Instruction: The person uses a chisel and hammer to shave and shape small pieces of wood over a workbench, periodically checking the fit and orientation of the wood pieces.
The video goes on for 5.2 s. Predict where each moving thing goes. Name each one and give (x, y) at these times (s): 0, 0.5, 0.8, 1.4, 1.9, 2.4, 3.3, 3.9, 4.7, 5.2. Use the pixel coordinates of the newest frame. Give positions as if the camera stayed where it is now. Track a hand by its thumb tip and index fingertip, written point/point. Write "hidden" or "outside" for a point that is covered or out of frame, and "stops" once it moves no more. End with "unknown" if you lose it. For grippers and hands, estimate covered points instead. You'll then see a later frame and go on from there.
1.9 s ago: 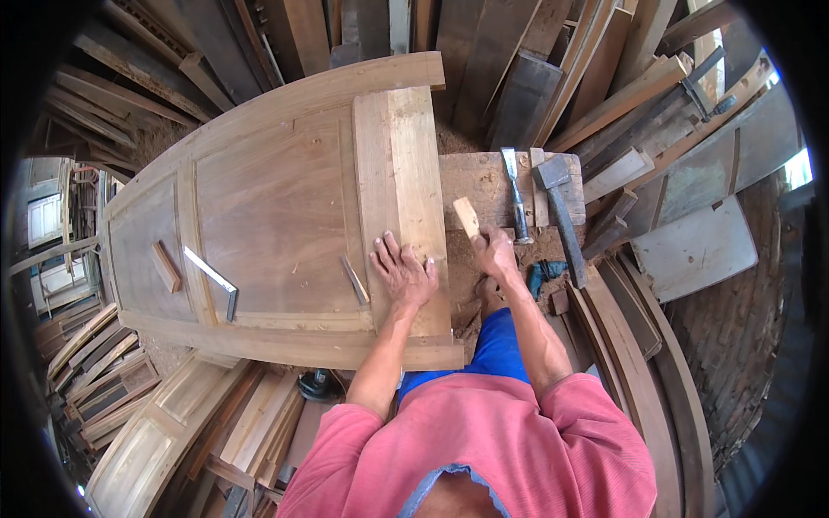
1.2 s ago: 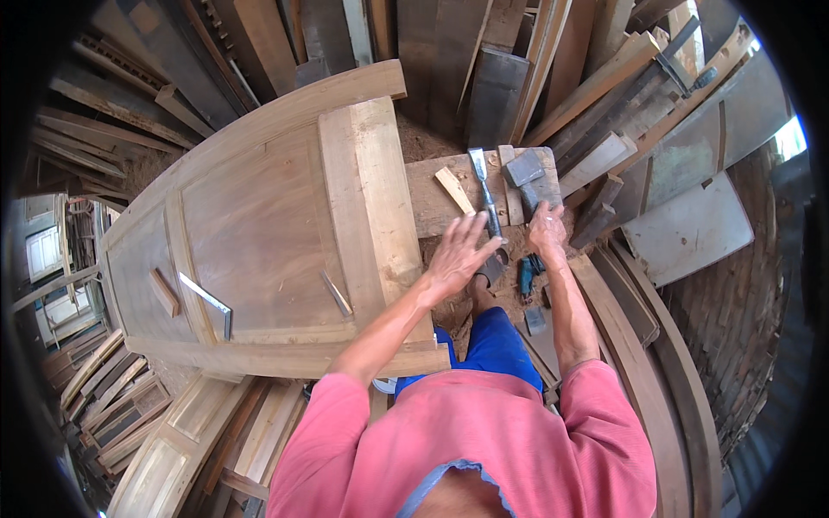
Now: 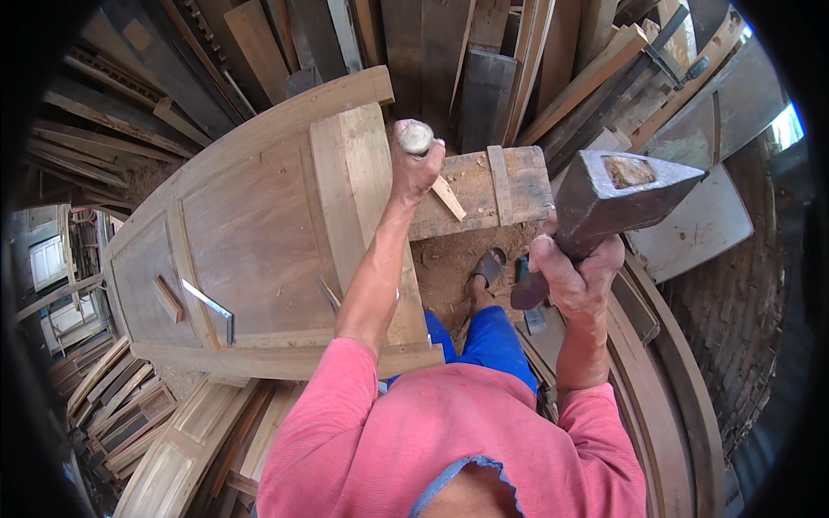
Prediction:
heavy steel hammer: (602, 207) (613, 214) (617, 212) (621, 213) (627, 210) (628, 207) (529, 183) (488, 265) (481, 271) (593, 165)
wide chisel with dark handle: (416, 142) (415, 140) (421, 136) (420, 145) (418, 151) (424, 156) (434, 177) (415, 156) (413, 160) (428, 180)
left hand: (440, 142)/(426, 135) (443, 132)/(428, 127) (438, 139)/(428, 129) (448, 141)/(433, 140) (448, 139)/(430, 142) (453, 145)/(438, 149) (460, 173)/(451, 163) (441, 136)/(430, 148) (442, 151)/(430, 156) (453, 173)/(440, 171)
right hand: (539, 242)/(550, 220) (551, 240)/(564, 221) (556, 239)/(569, 215) (559, 240)/(572, 214) (562, 236)/(575, 211) (564, 233)/(575, 209) (486, 206)/(493, 188) (457, 242)/(461, 237) (452, 251)/(454, 241) (520, 157)/(545, 148)

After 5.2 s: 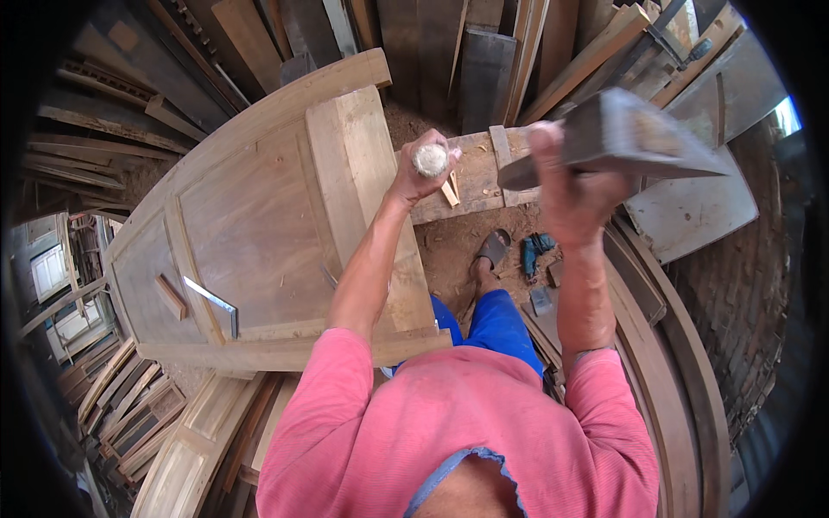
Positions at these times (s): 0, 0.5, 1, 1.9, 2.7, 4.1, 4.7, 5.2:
heavy steel hammer: (609, 145) (466, 139) (501, 171) (500, 186) stops
wide chisel with dark handle: (431, 162) (450, 191) (471, 226) (444, 285) (454, 293) (517, 311) (514, 306) (513, 304)
small tapered wood piece: (449, 190) (449, 190) (449, 190) (408, 266) (422, 294) (504, 283) (495, 286) (496, 286)
thin split wood strip: hidden hidden hidden hidden hidden (443, 267) (454, 266) (471, 243)
left hand: (457, 154)/(443, 152) (449, 156)/(445, 144) (489, 210)/(477, 205) (395, 237)/(418, 264) (425, 264)/(436, 266) (442, 262)/(435, 258) (452, 261)/(446, 254) (466, 242)/(458, 240)
right hand: (532, 135)/(557, 126) (473, 164)/(482, 155) (492, 183)/(502, 176) (445, 301)/(444, 303) (433, 287)/(438, 287) (507, 297)/(506, 309) stops

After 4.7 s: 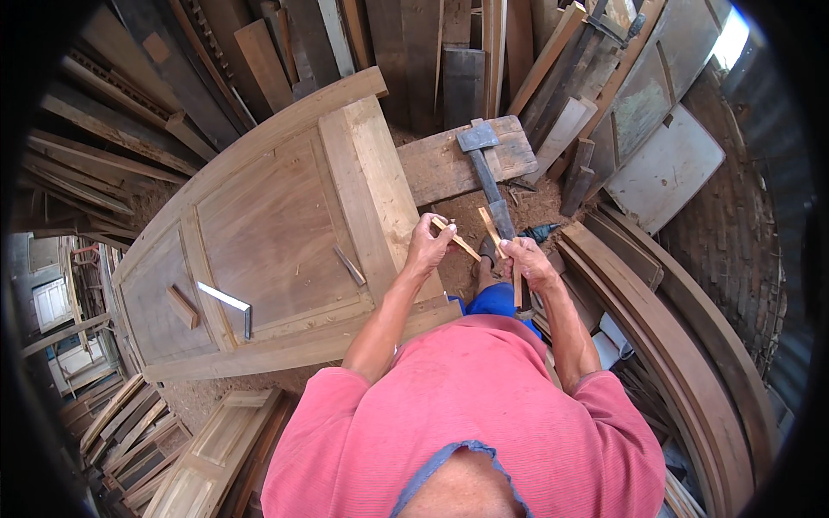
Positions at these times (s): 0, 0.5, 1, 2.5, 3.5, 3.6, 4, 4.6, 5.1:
wide chisel with dark handle: (513, 256) (512, 254) (486, 261) (422, 252) (326, 386) (322, 392) (349, 383) (312, 402) (348, 377)
small tapered wood piece: (492, 232) (493, 231) (487, 290) (341, 283) (267, 277) (264, 273) (319, 335) (259, 273) (319, 344)
thin split wood strip: (455, 238) (464, 221) hidden (316, 381) stops
left hand: (453, 226)/(446, 223) (462, 213)/(455, 218) (375, 240)/(378, 242) (316, 282)/(322, 286) (260, 294)/(284, 292) (257, 295)/(279, 290) (323, 353)/(326, 336) (245, 297)/(274, 299) (307, 343)/(333, 359)
right hand: (502, 242)/(503, 256) (503, 246)/(506, 257) (474, 247)/(472, 261) (395, 249)/(419, 234) (296, 344)/(281, 343) (286, 355)/(278, 356) (322, 344)/(321, 352) (273, 365)/(270, 368) (312, 350)/(302, 332)

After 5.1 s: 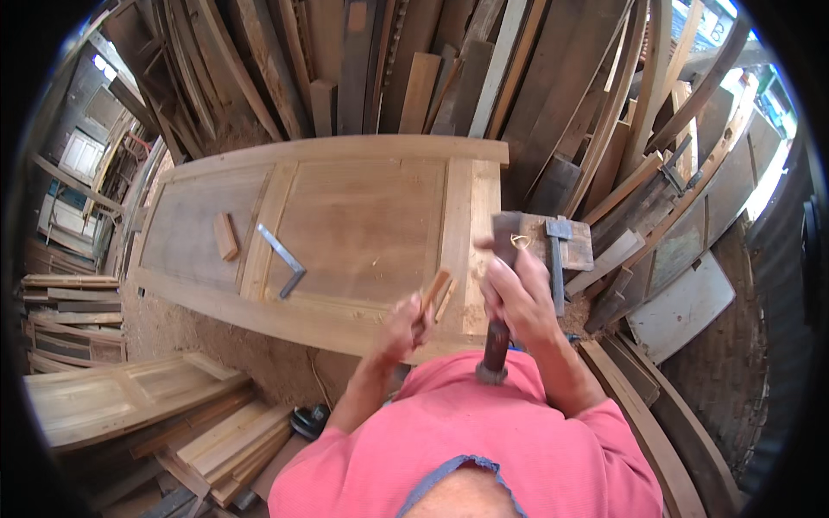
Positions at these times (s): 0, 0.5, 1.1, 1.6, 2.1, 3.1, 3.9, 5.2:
wide chisel with dark handle: (500, 298) (485, 279) (462, 317) (459, 319) (491, 260) (442, 324) (443, 314) (434, 312)
small tapered wood piece: (431, 295) (445, 230) (415, 243) (450, 241) (454, 260) (446, 200) (448, 198) (412, 225)
left hand: (414, 293)/(428, 319) (427, 234)/(442, 254) (399, 247)/(418, 259) (441, 266)/(439, 273) (434, 258)/(450, 280) (413, 222)/(423, 234) (426, 216)/(436, 232) (397, 238)/(419, 245)
right hand: (493, 258)/(481, 249) (497, 227)/(484, 219) (463, 278)/(449, 277) (463, 274)/(453, 282) (474, 235)/(474, 245) (435, 275)/(422, 282) (442, 261)/(428, 262) (430, 265)/(418, 267)

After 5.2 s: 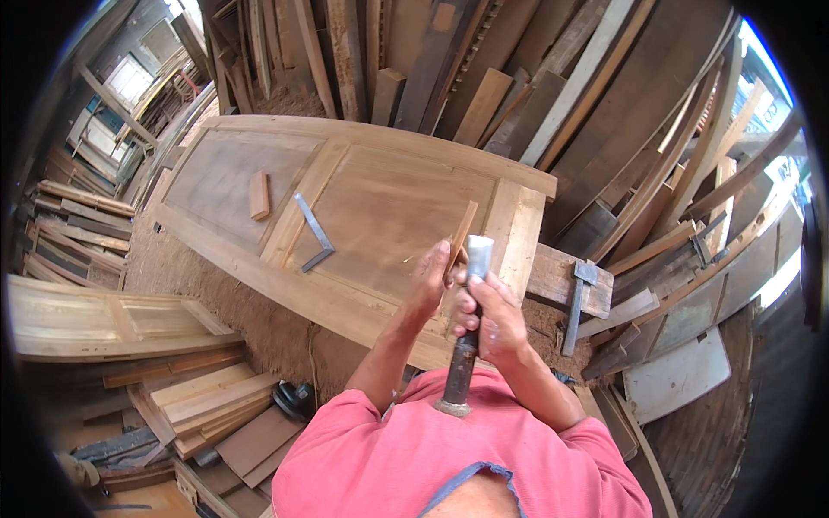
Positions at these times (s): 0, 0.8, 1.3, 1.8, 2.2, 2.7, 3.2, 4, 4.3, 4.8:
wide chisel with dark handle: (468, 324) (492, 305) (495, 298) (470, 335) (486, 318) (500, 331) (464, 332) (522, 294) (508, 300) (521, 334)
small tapered wood piece: (461, 236) (462, 299) (467, 250) (482, 236) (467, 238) (473, 234) (479, 230) (485, 291) (483, 262) (475, 310)
left hand: (444, 244)/(462, 256) (452, 291)/(465, 315) (451, 248)/(465, 269) (459, 248)/(470, 266) (451, 249)/(463, 257) (459, 289)/(467, 298) (455, 246)/(465, 246) (469, 287)/(482, 309) (464, 262)/(476, 284) (466, 313)/(460, 327)
right hand: (475, 278)/(463, 277) (482, 272)/(476, 269) (516, 254)/(506, 243) (471, 290)/(460, 292) (498, 271)/(487, 269) (511, 286)/(503, 290) (466, 283)/(455, 286) (508, 263)/(503, 269) (530, 253)/(519, 242) (536, 292)/(523, 292)

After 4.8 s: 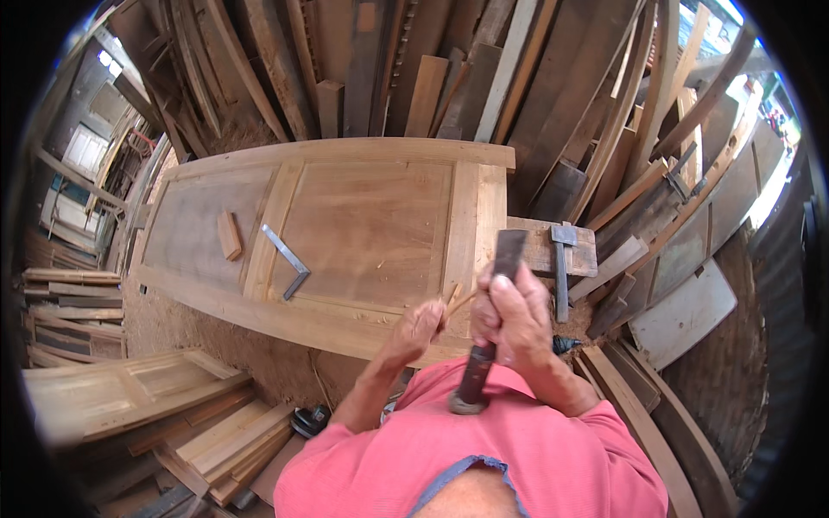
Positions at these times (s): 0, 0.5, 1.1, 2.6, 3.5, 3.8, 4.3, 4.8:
wide chisel with dark handle: (490, 321) (490, 281) (450, 330) (434, 332) (446, 330) (493, 325) (466, 329) (489, 288)
small tapered wood piece: (448, 303) (458, 274) (450, 218) hidden (448, 233) (417, 289) (430, 287) (447, 284)
left hand: (438, 308)/(438, 323) (440, 276)/(457, 295) (427, 242)/(444, 257) (407, 247)/(419, 250) (430, 258)/(437, 268) (417, 302)/(417, 309) (430, 282)/(434, 289) (439, 284)/(445, 288)
right hand: (496, 275)/(483, 278) (471, 246)/(465, 252) (444, 281)/(431, 287) (423, 283)/(414, 285) (443, 279)/(433, 282) (507, 271)/(495, 272) (468, 276)/(459, 283) (466, 257)/(470, 265)

